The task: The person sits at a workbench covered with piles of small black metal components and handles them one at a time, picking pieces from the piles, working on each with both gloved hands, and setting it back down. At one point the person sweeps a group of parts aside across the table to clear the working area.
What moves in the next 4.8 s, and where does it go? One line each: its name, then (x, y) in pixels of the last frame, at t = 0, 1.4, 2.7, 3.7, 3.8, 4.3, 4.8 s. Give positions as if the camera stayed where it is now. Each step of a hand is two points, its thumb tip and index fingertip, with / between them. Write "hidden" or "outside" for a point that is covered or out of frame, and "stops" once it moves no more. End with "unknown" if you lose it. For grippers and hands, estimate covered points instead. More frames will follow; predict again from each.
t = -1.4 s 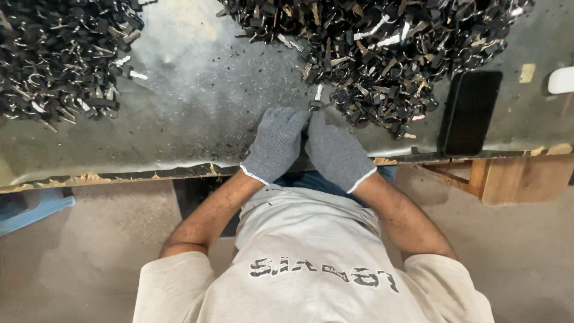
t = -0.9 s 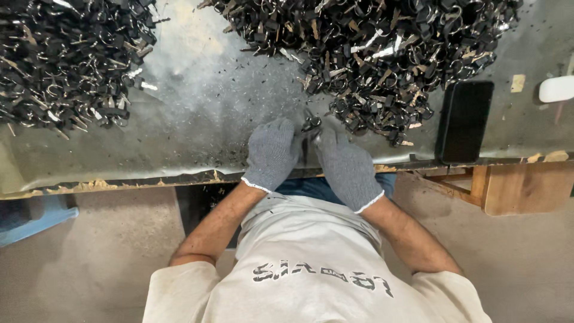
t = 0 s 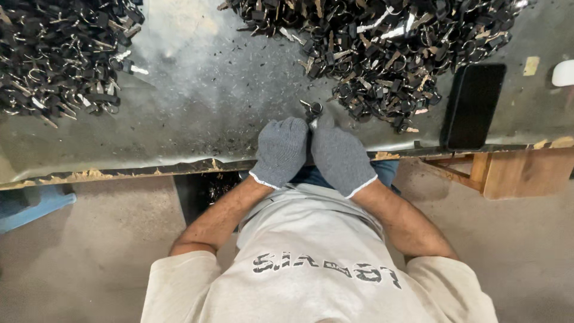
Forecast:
black-headed keys on a ring: (313, 110) (223, 107) (140, 110) stops
black-headed keys on a ring: hidden (314, 66) (311, 107) (316, 102) (316, 106) (317, 106) (314, 112)
left hand: (303, 135)/(302, 132) (294, 108)/(292, 94) (305, 127)/(305, 115) (301, 122)/(303, 100) (300, 126)/(306, 106) (302, 125)/(300, 105) (298, 130)/(307, 110)
right hand: (318, 133)/(327, 123) (317, 128)/(327, 106) (315, 133)/(324, 115) (321, 124)/(331, 109) (318, 130)/(329, 122) (320, 125)/(335, 111) (319, 133)/(323, 126)

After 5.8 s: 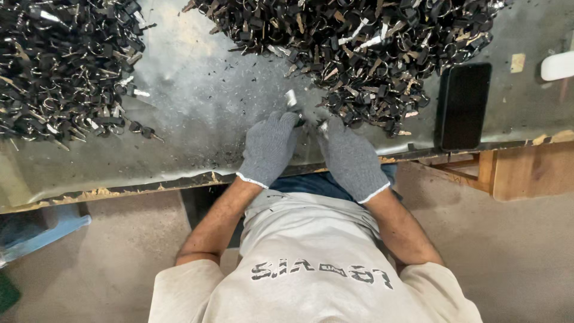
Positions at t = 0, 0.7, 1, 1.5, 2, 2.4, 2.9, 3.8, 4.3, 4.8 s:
black-headed keys on a ring: (294, 108) (308, 117) (309, 116) (312, 118) (137, 137) stops
black-headed keys on a ring: hidden hidden hidden hidden hidden (305, 119) (309, 113) (307, 110) (310, 108) (310, 119)
small metal trimming tool: (323, 127) (319, 122) (317, 120) (308, 130) (317, 131) (313, 131) (311, 124) hidden hidden (318, 128)
left hand: (302, 133)/(300, 122) (293, 136)/(298, 114) (296, 135)/(297, 120) (295, 137)/(289, 139) (311, 110)/(309, 84) (296, 128)/(298, 116) (296, 132)/(297, 118) (298, 131)/(302, 116) (299, 131)/(304, 115) (293, 131)/(291, 122)
right hand: (321, 142)/(331, 128) (313, 138)/(319, 119) (308, 132)/(317, 122) (307, 140)/(316, 128) (318, 140)/(328, 127) (314, 139)/(321, 118) (310, 135)/(320, 123) (320, 129)/(326, 118) (313, 134)/(321, 125) (319, 137)/(328, 118)

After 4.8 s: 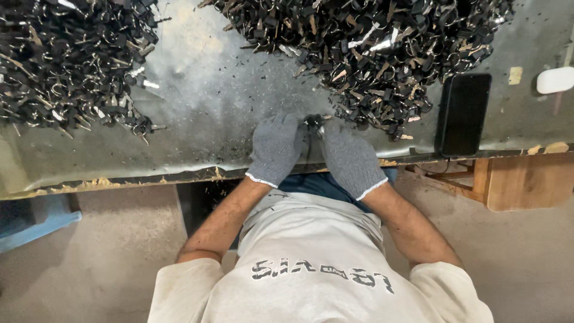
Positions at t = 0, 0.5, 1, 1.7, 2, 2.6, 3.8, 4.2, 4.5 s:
black-headed keys on a ring: (314, 121) (312, 116) (318, 116) (315, 113) (318, 125) (210, 95) hidden hidden hidden
black-headed keys on a ring: (293, 52) (293, 52) (293, 52) (293, 52) (293, 52) (293, 52) (316, 108) stops
left hand: (296, 132)/(296, 123) (301, 139)/(292, 144) (308, 130)/(304, 121) (301, 130)/(308, 110) (301, 137)/(297, 127) (289, 112)/(288, 92) (300, 135)/(303, 121) (300, 133)/(302, 121) (301, 138)/(306, 123)
right hand: (322, 139)/(331, 121) (318, 145)/(325, 121) (326, 140)/(337, 129) (312, 137)/(319, 123) (327, 145)/(337, 129) (313, 146)/(318, 117) (327, 138)/(330, 119) (315, 137)/(326, 121) (324, 133)/(328, 127)

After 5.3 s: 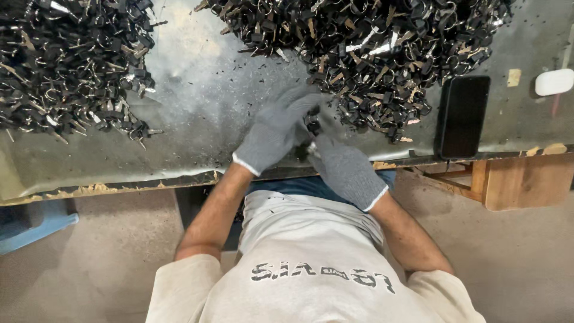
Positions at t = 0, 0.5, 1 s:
small metal trimming tool: (313, 148) (314, 129) (311, 131)
left hand: (301, 132)/(317, 103) (300, 128)/(302, 117) (301, 131)/(303, 118)
right hand: (311, 158)/(320, 130) (311, 142)/(318, 126) (317, 136)/(326, 126)

